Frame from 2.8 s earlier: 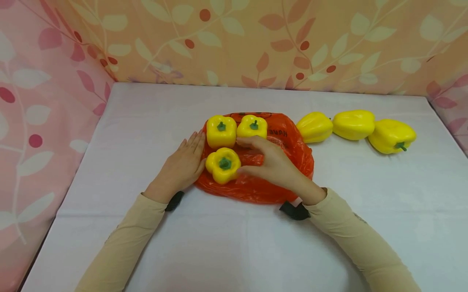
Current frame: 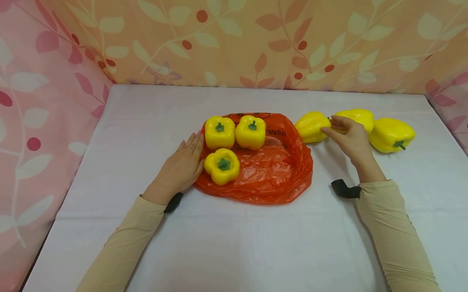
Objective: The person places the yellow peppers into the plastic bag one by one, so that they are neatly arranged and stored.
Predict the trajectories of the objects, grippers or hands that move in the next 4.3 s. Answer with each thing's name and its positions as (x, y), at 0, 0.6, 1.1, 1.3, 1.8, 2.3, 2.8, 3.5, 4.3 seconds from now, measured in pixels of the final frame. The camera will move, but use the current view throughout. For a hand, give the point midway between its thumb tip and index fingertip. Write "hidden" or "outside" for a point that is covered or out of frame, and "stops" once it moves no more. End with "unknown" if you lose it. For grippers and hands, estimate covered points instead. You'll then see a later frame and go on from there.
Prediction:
yellow bell pepper: (312, 127) (312, 127) (312, 128) (312, 128) (312, 127) (313, 125) (317, 119) (320, 114) (309, 120)
right hand: (327, 121) (326, 122) (324, 123) (324, 124) (324, 122) (322, 121) (327, 116) (332, 111) (321, 119)

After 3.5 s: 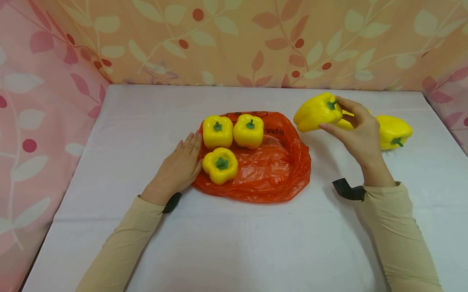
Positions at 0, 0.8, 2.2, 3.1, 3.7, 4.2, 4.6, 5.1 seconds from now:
yellow bell pepper: (317, 112) (306, 118) (261, 160) (255, 162) stops
right hand: (330, 109) (318, 117) (267, 161) (261, 163) (262, 160) (262, 161) (263, 160) (270, 155)

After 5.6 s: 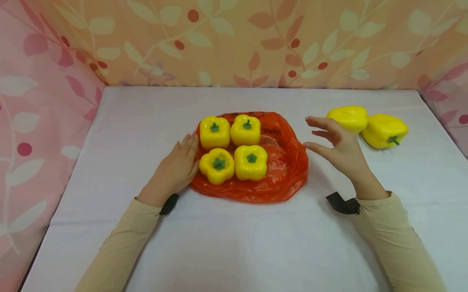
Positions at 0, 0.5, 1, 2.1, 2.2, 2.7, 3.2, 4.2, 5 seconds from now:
yellow bell pepper: (385, 131) (385, 131) (385, 131) (385, 132) (385, 132) (386, 132) (398, 129) (395, 109) (353, 111)
right hand: (307, 132) (359, 120) (401, 119) (395, 127) (394, 127) (394, 130) (408, 126) (409, 107) (365, 111)

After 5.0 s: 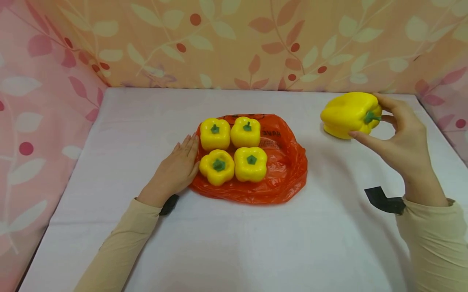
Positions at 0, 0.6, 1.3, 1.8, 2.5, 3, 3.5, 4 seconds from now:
yellow bell pepper: (352, 114) (320, 121) (290, 132) (280, 133) (276, 136) stops
right hand: (363, 113) (330, 120) (294, 131) (283, 133) (276, 134) (278, 133) (289, 131) (309, 121)

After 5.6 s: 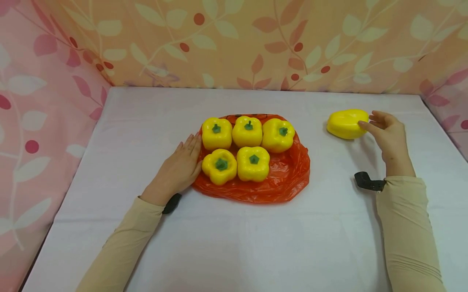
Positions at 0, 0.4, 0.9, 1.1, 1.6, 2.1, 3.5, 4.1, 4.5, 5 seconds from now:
yellow bell pepper: (348, 124) (347, 124) (341, 121) (342, 120) (341, 118) (334, 117) (321, 138) (302, 156) (293, 161) hidden
right hand: (368, 114) (362, 120) (354, 115) (353, 115) (351, 111) (345, 112) (332, 140) (311, 158) (298, 163) unknown

